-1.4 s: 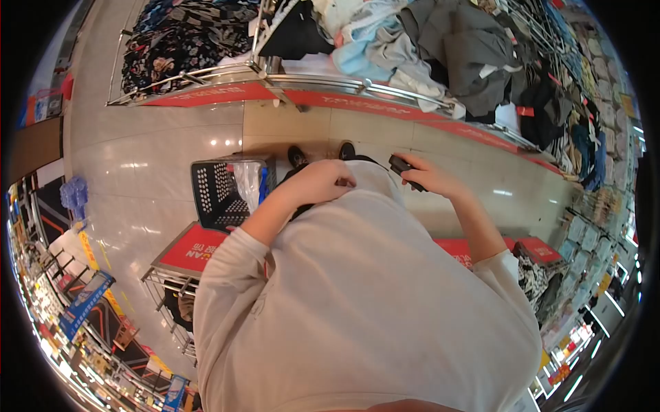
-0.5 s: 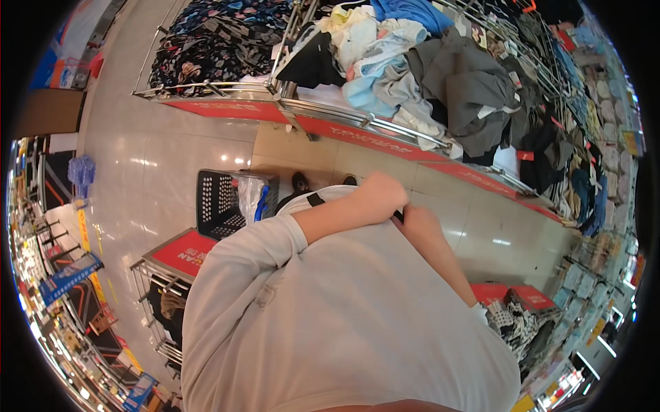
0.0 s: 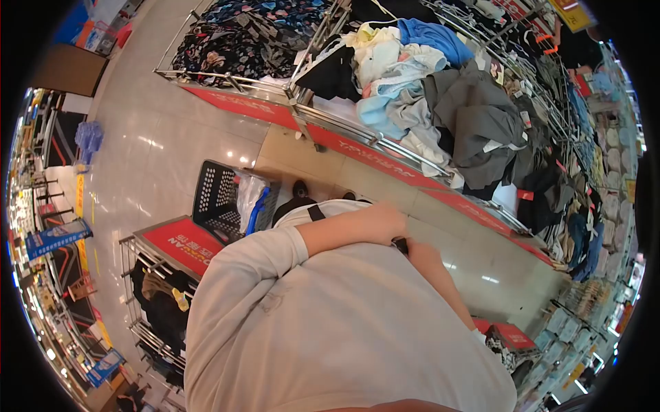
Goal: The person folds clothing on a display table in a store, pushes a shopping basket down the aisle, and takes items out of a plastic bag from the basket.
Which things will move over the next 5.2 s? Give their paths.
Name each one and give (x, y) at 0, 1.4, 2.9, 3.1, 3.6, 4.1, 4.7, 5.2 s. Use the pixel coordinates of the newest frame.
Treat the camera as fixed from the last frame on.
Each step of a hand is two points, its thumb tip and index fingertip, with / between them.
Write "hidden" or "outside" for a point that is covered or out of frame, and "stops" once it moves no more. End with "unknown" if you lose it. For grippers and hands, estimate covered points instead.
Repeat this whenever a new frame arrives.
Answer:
black shopping basket with blue handle: (233, 203) (204, 237) (203, 222) (212, 229) (241, 254) (245, 283) stops
left hand: (389, 240)/(392, 239) (243, 245)/(243, 241) (300, 291)/(290, 305) (313, 309)/(305, 322) (317, 344)/(311, 353) (319, 367)/(316, 375) (341, 361)/(347, 372) (341, 370)/(352, 374)
right hand: (401, 250)/(409, 246) (252, 225)/(238, 223) (207, 213)/(202, 212) (219, 224)/(217, 215) (255, 261)/(253, 256) (273, 296)/(272, 286) (313, 401)/(308, 409) (291, 381)/(292, 383)

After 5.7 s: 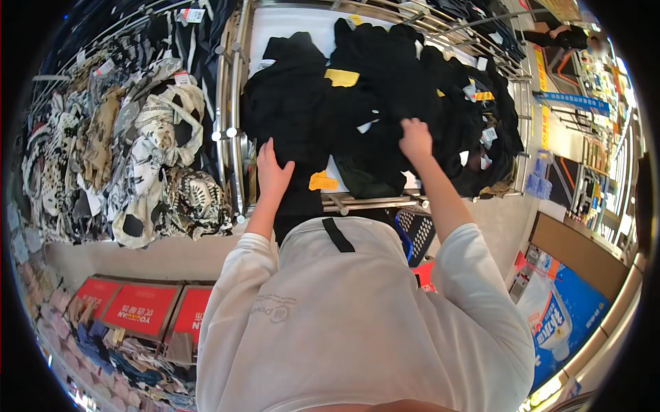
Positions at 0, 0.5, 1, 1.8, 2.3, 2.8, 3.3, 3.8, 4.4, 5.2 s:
bunch of black leggings: (387, 103) (370, 125) (391, 126) (388, 116) (375, 116) (382, 140) (505, 152) (449, 122) (473, 121) (473, 121)
dark green leggings: (363, 177) (363, 177) (363, 177) (363, 177) (363, 177) (363, 177) (363, 177) (340, 106) (347, 118) (394, 114)
left hand: (290, 160)/(269, 138) (291, 126)/(269, 131) (445, 168)/(445, 156) (406, 165)/(399, 152) (358, 137)/(328, 131) (377, 138)/(382, 139) (517, 132)/(518, 144) (368, 122)/(356, 104) (369, 115)/(337, 109) (442, 131)/(420, 109)
right hand: (408, 136)/(405, 126) (393, 171)/(386, 160) (433, 180)/(424, 166) (452, 149)/(458, 135) (431, 146)/(431, 138) (429, 188)/(415, 175) (523, 190)/(517, 180) (477, 138)/(500, 137) (408, 151)/(412, 123) (446, 151)/(447, 127)

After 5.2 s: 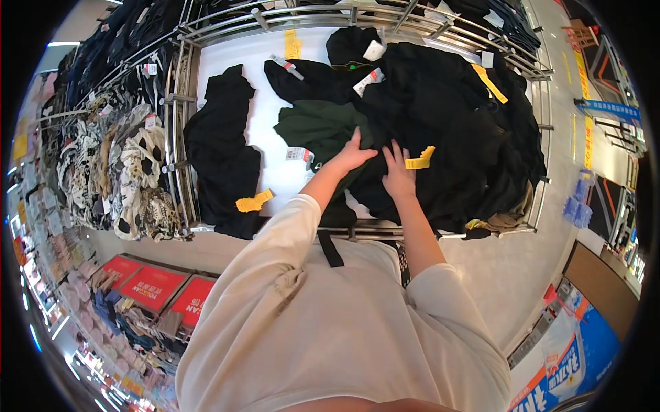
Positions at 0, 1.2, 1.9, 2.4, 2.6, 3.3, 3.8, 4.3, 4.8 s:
black leggings with tags: (222, 144) (222, 144) (221, 141) (259, 133) (251, 141) (243, 157) (336, 130) (314, 137) (355, 141)
black leggings with shiny gold tag: hidden hidden hidden (220, 209) (220, 209) (220, 209) (220, 209) (219, 207) (240, 210)
left hand: (376, 153)/(356, 127) (249, 195)/(229, 182) (208, 160)/(192, 162) (256, 193)/(268, 185) (265, 204)/(275, 198) (236, 206)/(245, 194) (235, 200)/(227, 181) (232, 217)/(227, 195) (219, 200)/(216, 196)
right hand: (388, 177)/(386, 147) (398, 178)/(396, 150) (277, 189)/(272, 166) (309, 148)/(319, 143) (263, 143)/(287, 141) (258, 140)/(265, 128) (419, 112)/(435, 104) (278, 174)/(271, 149) (326, 167)/(326, 163)

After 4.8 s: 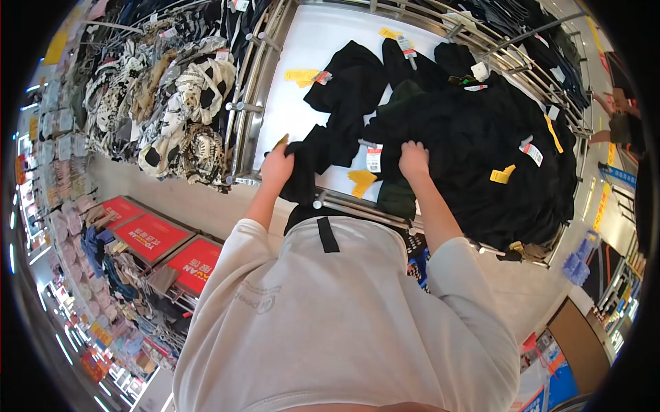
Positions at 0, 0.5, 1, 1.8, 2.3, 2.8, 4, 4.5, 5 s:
black leggings with tags: (438, 139) (496, 151) (500, 161) (500, 161) (500, 161) (500, 161) hidden hidden hidden
black leggings with tags: (345, 98) (345, 98) (345, 98) (345, 98) (345, 93) (351, 108) (505, 162) stops
black leggings with shiny gold tag: (299, 173) (285, 121) (328, 162) (299, 168) (281, 163) (287, 170) (335, 163) (315, 155) (296, 156)
left hand: (292, 153)/(287, 149) (254, 114)/(257, 99) (306, 182)/(314, 176) (279, 152)/(289, 142) (247, 155)/(255, 147) (257, 162)/(266, 155) (334, 198)/(319, 167) (249, 176)/(246, 157) (233, 171)/(236, 148)
right hand: (406, 154)/(406, 151) (531, 173)/(528, 169) (395, 161)/(388, 152) (276, 142)/(278, 121) (337, 98)/(362, 73) (375, 113)/(379, 103) (338, 184)/(329, 165) (385, 150)/(383, 130) (374, 141)/(374, 117)

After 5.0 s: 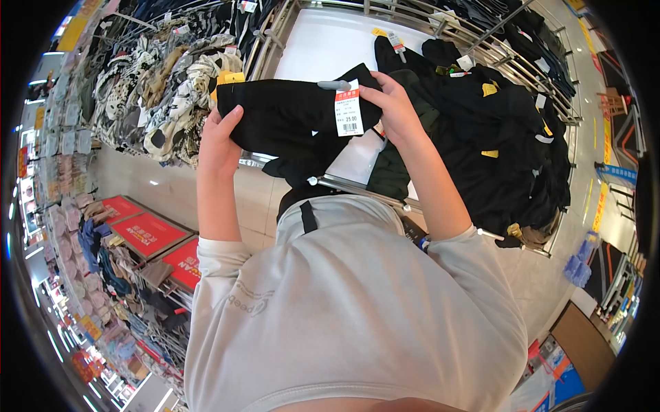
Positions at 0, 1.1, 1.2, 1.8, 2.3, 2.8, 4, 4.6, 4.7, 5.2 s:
black leggings with shiny gold tag: (294, 118) (297, 126) (298, 127) (312, 127) (302, 147) (312, 147) (303, 145) (307, 132) (309, 133) (318, 132)
left hand: (239, 106)/(244, 93) (243, 119)/(245, 111) (244, 118)/(245, 110) (253, 117)/(255, 116) (244, 145)/(246, 137) (261, 151)/(255, 131) (243, 137)/(247, 135) (257, 129)/(261, 126) (266, 133)/(270, 129) (308, 153)/(305, 129)
right hand: (360, 87)/(361, 74) (364, 101)/(359, 95) (368, 102)/(363, 97) (387, 114)/(378, 114) (386, 125)/(378, 129) (395, 118)/(381, 117) (357, 130)/(351, 129) (366, 103)/(358, 99) (356, 105)/(349, 97) (305, 149)/(320, 111)

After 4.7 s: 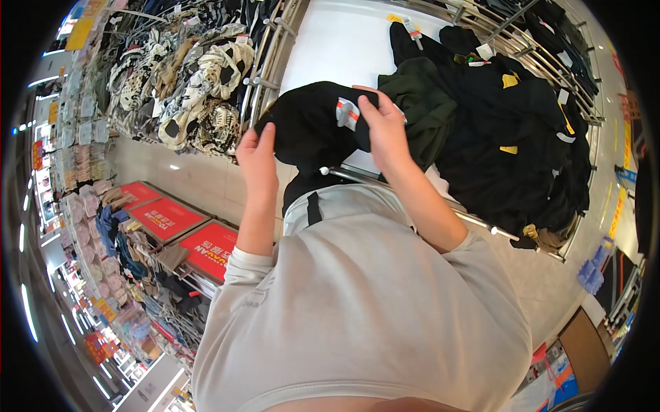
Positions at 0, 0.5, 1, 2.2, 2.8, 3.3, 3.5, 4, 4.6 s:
black leggings with shiny gold tag: (312, 126) (320, 125) (302, 137) (212, 122) (224, 126) (229, 83) (231, 85) (269, 75) (305, 78)
left hand: (270, 126)/(275, 122) (310, 147)/(307, 122) (290, 165)/(294, 148) (202, 112)/(210, 93) (220, 116)/(243, 109) (235, 149)/(256, 145) (231, 157)/(250, 153) (251, 159)/(267, 158) (280, 138)/(290, 140)
right hand: (361, 97)/(354, 88) (306, 144)/(323, 103) (304, 115)/(303, 102) (213, 118)/(224, 100) (205, 133)/(222, 95) outside outside outside (323, 9)/(318, 12)

